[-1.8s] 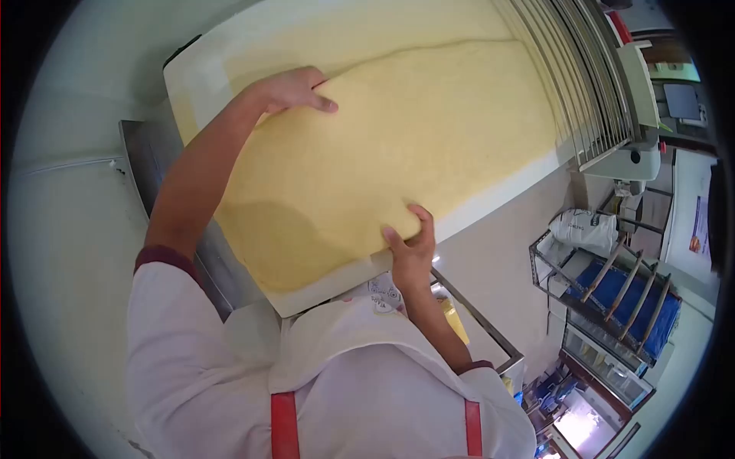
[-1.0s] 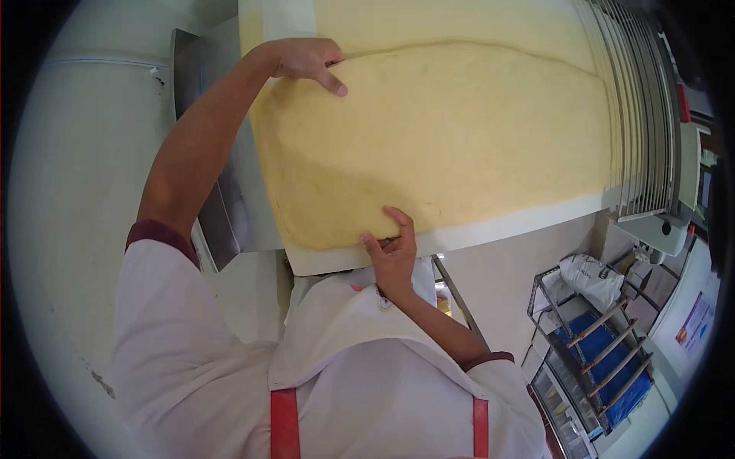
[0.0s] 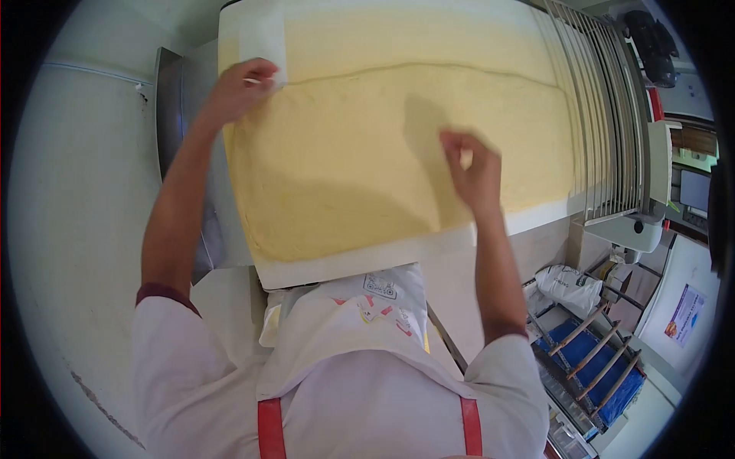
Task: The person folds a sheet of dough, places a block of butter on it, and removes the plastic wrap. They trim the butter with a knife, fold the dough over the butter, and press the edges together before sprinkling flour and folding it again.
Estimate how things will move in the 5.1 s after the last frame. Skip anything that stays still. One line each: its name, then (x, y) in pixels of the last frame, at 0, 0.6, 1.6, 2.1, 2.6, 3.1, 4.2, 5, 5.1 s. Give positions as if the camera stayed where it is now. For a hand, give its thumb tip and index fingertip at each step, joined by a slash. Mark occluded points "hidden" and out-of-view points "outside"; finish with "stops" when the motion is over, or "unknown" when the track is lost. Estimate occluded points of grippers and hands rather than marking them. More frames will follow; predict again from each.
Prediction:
pale yellow dough sheet: (396, 157) (511, 144) (612, 125) (627, 134) (656, 157) (649, 180) (649, 173) (639, 217) (636, 226)
left hand: (269, 82)/(271, 73) (360, 68)/(356, 58) (566, 103)/(569, 100) (571, 117)/(570, 112) (577, 163)/(584, 158) (580, 173)/(581, 162) (580, 173)/(585, 166) (455, 236)/(451, 225) (458, 235)/(452, 223)
right hand: (447, 144)/(445, 135) (478, 79)/(475, 66) (570, 120)/(586, 116) (570, 154)/(579, 155) (570, 191)/(585, 189) (576, 185)/(580, 183) (567, 196)/(565, 194) (544, 217)/(539, 213) (557, 193)/(555, 186)

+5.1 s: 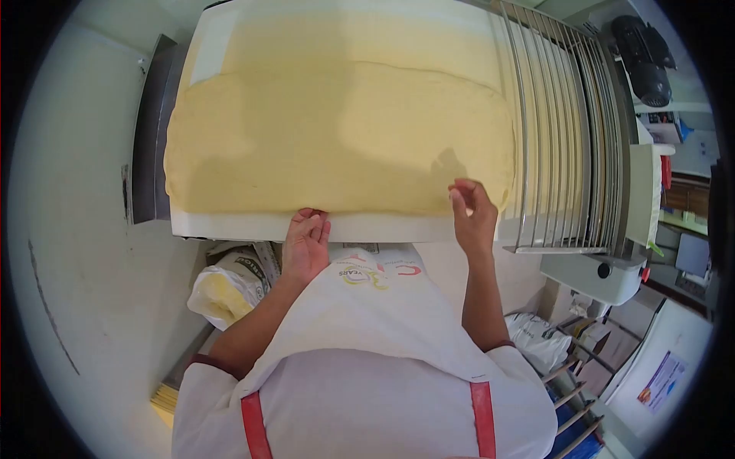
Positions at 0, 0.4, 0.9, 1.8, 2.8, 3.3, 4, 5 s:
pale yellow dough sheet: (339, 140) (343, 140) (326, 142) (458, 145) stops
yellow butter slab: (161, 409) (161, 409) (161, 409) (161, 409) outside (194, 414) (289, 218) (325, 98)
clear plastic wrap: hidden hidden hidden (202, 453) (205, 455) (194, 402) (299, 211) (331, 126)
left hand: (311, 216)/(315, 206) (381, 190)/(381, 183) (336, 206)/(335, 199) (230, 434)/(228, 428) (206, 443)/(205, 440) (200, 411)/(184, 403) (192, 206)/(210, 191) (249, 125)/(246, 126)
right hand: (454, 195)/(455, 187) (433, 163)/(434, 141) (365, 168)/(358, 130) (160, 287)/(143, 282) (182, 426)/(180, 421) (165, 367)/(158, 354) (401, 207)/(408, 169) (409, 117)/(448, 106)

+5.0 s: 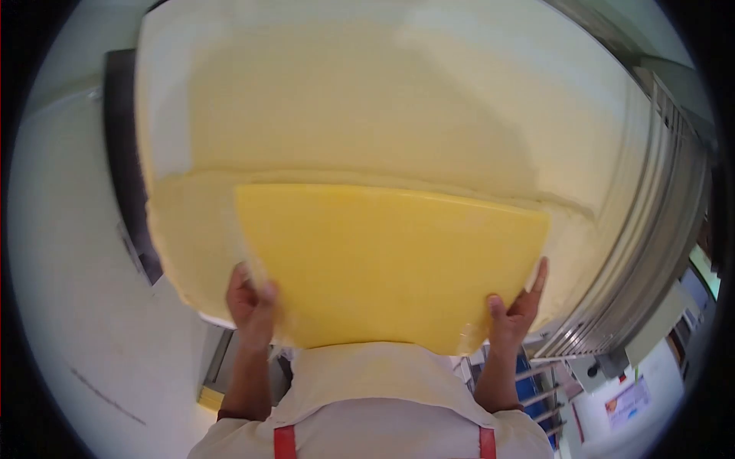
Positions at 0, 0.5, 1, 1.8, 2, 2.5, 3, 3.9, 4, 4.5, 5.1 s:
yellow butter slab: (385, 264) (391, 264) (389, 271) (388, 246) stops
green-handled knife: hidden hidden hidden (625, 401) (625, 401) (638, 398) (629, 392) (467, 402) (397, 367) (260, 248) (277, 179)
clear plastic wrap: (385, 264) (390, 263) (390, 258) (377, 223) (377, 223) (377, 223) (377, 223) (377, 223) (377, 223) (370, 237) (365, 227)
left hand: (270, 284)/(262, 263) (270, 276)/(263, 251) (277, 281)/(271, 258) (289, 335)/(253, 326) (497, 307)/(517, 286) (482, 294)/(490, 264) (239, 276)/(213, 255) (244, 326)/(247, 328) (243, 317)/(245, 316) (226, 277)/(226, 279) (231, 273)/(236, 275)
right hand: (491, 293)/(541, 260) (490, 288)/(525, 253) (485, 296)/(520, 264) (519, 372)/(535, 371) (579, 401)/(586, 404) (645, 401)/(646, 395) (618, 389)/(616, 390) (445, 395)/(442, 386) (381, 364)/(382, 357) (275, 255)/(242, 249) (279, 228)/(244, 212)

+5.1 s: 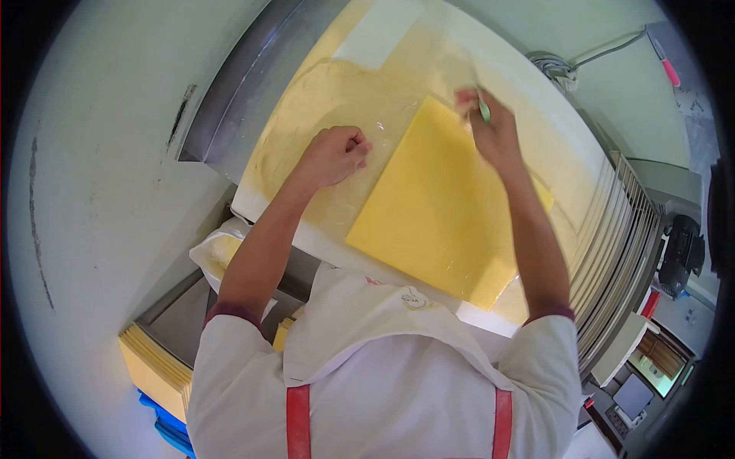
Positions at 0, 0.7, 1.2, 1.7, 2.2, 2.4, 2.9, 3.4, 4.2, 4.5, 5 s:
green-handled knife: (481, 98) (416, 177) (445, 196) (576, 282) (540, 235) (541, 228) (512, 286) (504, 338) (559, 179) stops
clear plastic wrap: (431, 193) (417, 181) (429, 183) (451, 203) (451, 203) (451, 203) (451, 203) (451, 203) (434, 211) (434, 244) (406, 270)
left hand: (368, 147)/(362, 155) (376, 130)/(371, 141) (369, 127)/(364, 135) (450, 146)/(454, 123) (545, 232)/(558, 207) unknown
right hand: (473, 116)/(460, 99) (436, 201)/(424, 177) (479, 223)/(461, 199) (581, 298)/(584, 283) (549, 252)/(556, 237) (550, 246)/(557, 230) (520, 301)/(530, 284) (515, 355)/(519, 338) (516, 261)/(545, 228) (510, 288)/(513, 282) (438, 364)/(447, 351)

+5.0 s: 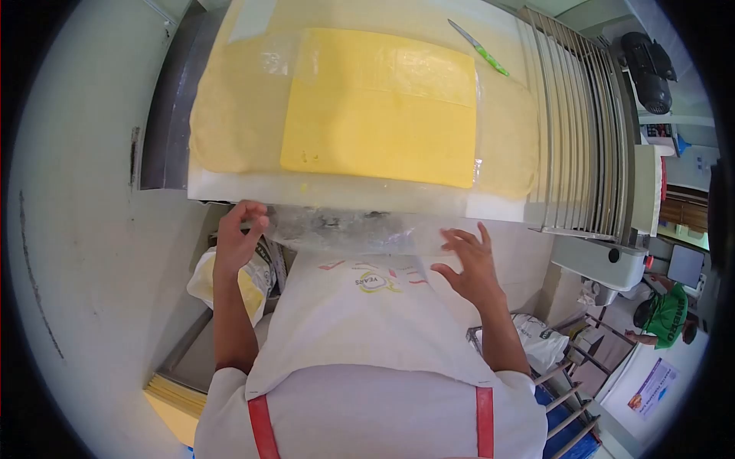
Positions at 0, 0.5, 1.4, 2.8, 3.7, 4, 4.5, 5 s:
yellow butter slab: (381, 106) (381, 106) (381, 106) (398, 114) (385, 116) (394, 116) (385, 114) (387, 104)
clear plastic wrap: (367, 189) (356, 95) (372, 113) (431, 98) (392, 140) (396, 139) (424, 138) (413, 123)
left hand: (262, 217)/(261, 210) (287, 18)/(288, 18) (285, 77)/(271, 96) (524, 85)/(507, 111) (336, 61)/(331, 35) (343, 59)/(337, 34) (371, 81)/(373, 50) (466, 127)/(487, 112)
right hand: (441, 261)/(442, 241) (423, 86)/(434, 59) (443, 34)/(448, 18) (498, 189)/(490, 185) (440, 128)/(423, 125) (438, 115)/(415, 109) (563, 132)/(548, 123) (496, 167)/(500, 178)

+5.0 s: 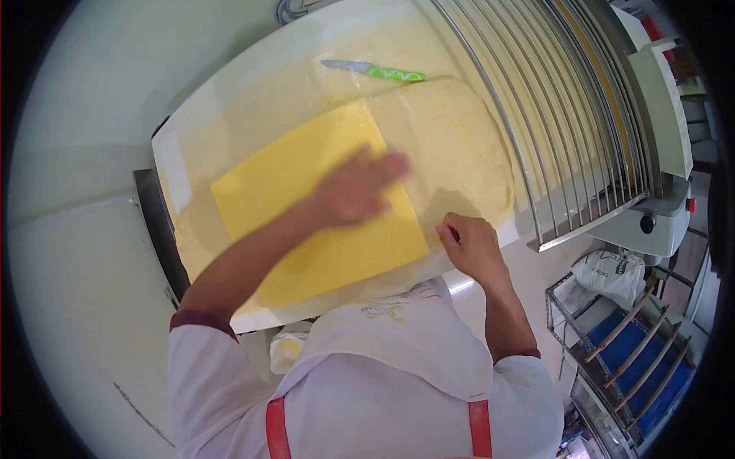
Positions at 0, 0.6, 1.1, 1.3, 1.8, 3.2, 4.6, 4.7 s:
clear plastic wrap: (356, 195) (280, 214) (177, 361) (181, 378) (220, 396) (311, 345) hidden hidden
left hand: (387, 204)/(404, 167) (264, 105)/(264, 122) (125, 376)/(127, 372) (185, 409)/(182, 400) (248, 384)/(243, 376) (318, 354)/(317, 349) (422, 107)/(424, 86) (474, 101)/(467, 80)
right hand: (441, 229)/(453, 235) (313, 283)/(326, 283) (196, 432)/(195, 428) (189, 444)/(187, 441) (138, 391)/(143, 389) (241, 309)/(241, 306) (499, 215)/(509, 205) (497, 212)/(505, 201)

